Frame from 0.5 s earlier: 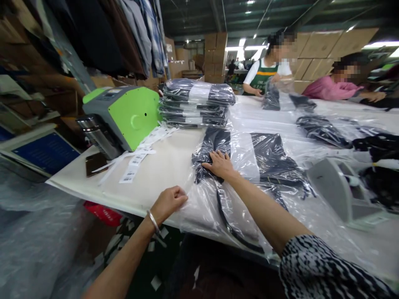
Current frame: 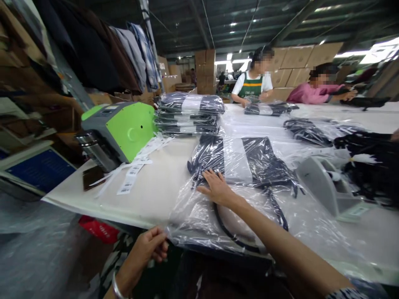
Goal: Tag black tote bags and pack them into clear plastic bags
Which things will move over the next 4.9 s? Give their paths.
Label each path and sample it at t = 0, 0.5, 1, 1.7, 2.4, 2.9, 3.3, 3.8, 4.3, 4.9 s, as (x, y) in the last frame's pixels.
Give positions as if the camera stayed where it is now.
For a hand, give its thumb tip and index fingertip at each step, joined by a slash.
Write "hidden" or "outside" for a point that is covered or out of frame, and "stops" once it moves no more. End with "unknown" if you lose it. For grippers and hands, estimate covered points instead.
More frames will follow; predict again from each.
black tote bag in clear plastic bag: (240, 176) (237, 178) (233, 180) (235, 179) (236, 177) (237, 173) (237, 170) (236, 169) (239, 171) (237, 174)
left hand: (171, 229)/(168, 240) (160, 238)/(160, 237) (174, 218)/(176, 212) (171, 233)/(164, 221) (152, 238)/(151, 231) (196, 180)/(197, 174) (202, 173)/(199, 175) (220, 173)/(217, 174) (225, 175)/(222, 175) (226, 173)/(220, 176)
right hand: (196, 189)/(201, 175) (192, 234)/(187, 232) (184, 236)/(187, 242) (188, 240)/(177, 231) (183, 231)/(178, 230) (227, 184)/(226, 182) (231, 174)/(231, 176) (233, 174)/(233, 176) (262, 171)/(261, 170) (356, 189)/(354, 196)

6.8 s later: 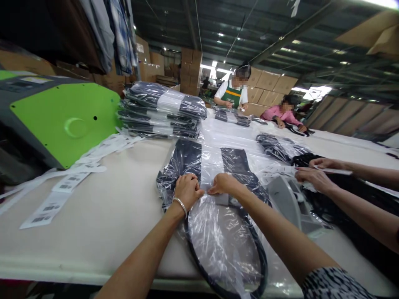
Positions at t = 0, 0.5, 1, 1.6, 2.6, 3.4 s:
black tote bag in clear plastic bag: (213, 189) (214, 188) (210, 185) (198, 197) (209, 216) (205, 211)
left hand: (201, 191)/(199, 192) (176, 178)/(169, 168) (170, 169)/(164, 166) (178, 273)/(194, 251) outside/(171, 295) (168, 263)/(179, 245)
right hand: (209, 194)/(217, 192) (241, 185)/(249, 171) (241, 194)/(250, 183) outside/(255, 288) outside outside

